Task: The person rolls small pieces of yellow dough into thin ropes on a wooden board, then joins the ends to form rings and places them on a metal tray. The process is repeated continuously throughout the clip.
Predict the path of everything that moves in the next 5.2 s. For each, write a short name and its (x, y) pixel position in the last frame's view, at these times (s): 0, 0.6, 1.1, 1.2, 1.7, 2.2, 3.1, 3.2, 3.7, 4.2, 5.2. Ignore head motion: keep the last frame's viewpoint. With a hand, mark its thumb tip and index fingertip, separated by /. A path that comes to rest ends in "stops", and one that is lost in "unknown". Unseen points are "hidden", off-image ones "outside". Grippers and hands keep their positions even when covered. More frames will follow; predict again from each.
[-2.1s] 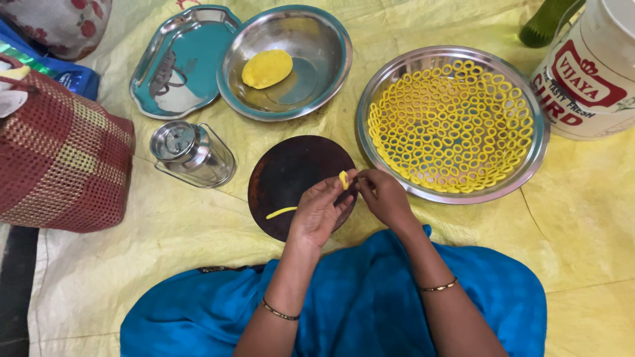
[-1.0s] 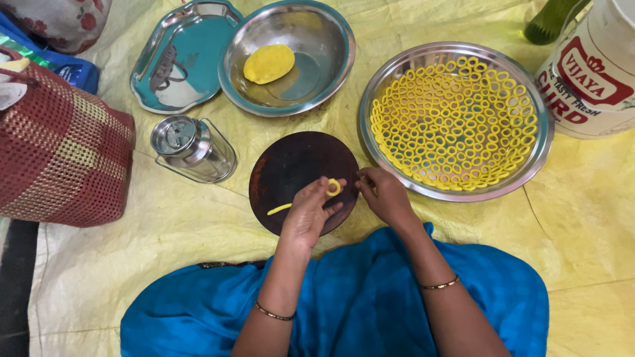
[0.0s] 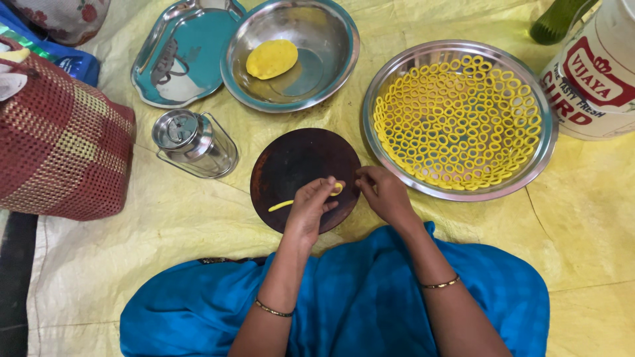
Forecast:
yellow dough ring: (336, 188) (332, 186) (320, 205) (314, 209) hidden hidden hidden hidden hidden hidden hidden
left hand: (331, 179)/(339, 185) (328, 181)/(333, 185) (327, 209)/(322, 202) (321, 213)/(314, 207) (314, 212)/(307, 208) (329, 188)/(323, 187) (378, 136)/(371, 135) (379, 135)/(372, 133) (379, 132)/(374, 128) (381, 131)/(376, 128) (379, 139)/(375, 132)
right hand: (359, 183)/(359, 172) (360, 181)/(362, 171) (396, 180)/(394, 172) (397, 182)/(396, 175) (414, 189)/(417, 188) (415, 189)/(417, 186) (420, 164)/(430, 160) (420, 164)/(430, 159) (418, 166)/(427, 161) stops

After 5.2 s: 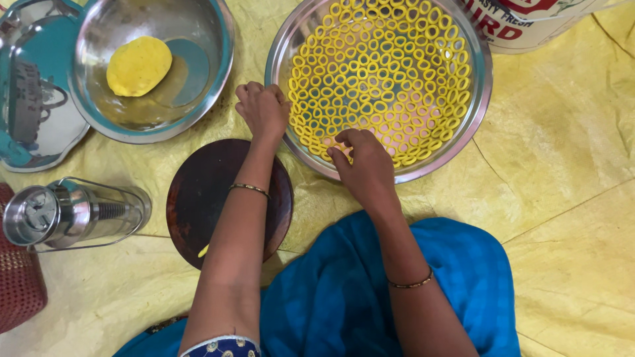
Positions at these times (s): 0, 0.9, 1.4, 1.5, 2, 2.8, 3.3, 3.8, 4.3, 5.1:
thin yellow dough rope: (204, 251) (204, 251) (199, 251) (195, 252) (184, 243) (195, 253) (179, 213) (180, 255) (202, 243) (202, 244)
left hand: (290, 105)/(282, 99) (220, 200)/(206, 189) (202, 250)/(199, 243) (201, 251)/(197, 243) (196, 237)/(185, 223) (277, 213)/(247, 177) (248, 153)/(216, 123) (272, 221)/(241, 178) (245, 231)/(208, 202) (247, 243)/(211, 208)
right hand: (329, 150)/(339, 138) (315, 156)/(324, 145) (246, 222)/(239, 207) (241, 222)/(235, 211) (239, 205)/(236, 192) (258, 170)/(256, 164) (262, 168)/(260, 161) (263, 169)/(261, 162) (266, 169)/(266, 162) (259, 176)/(259, 169)

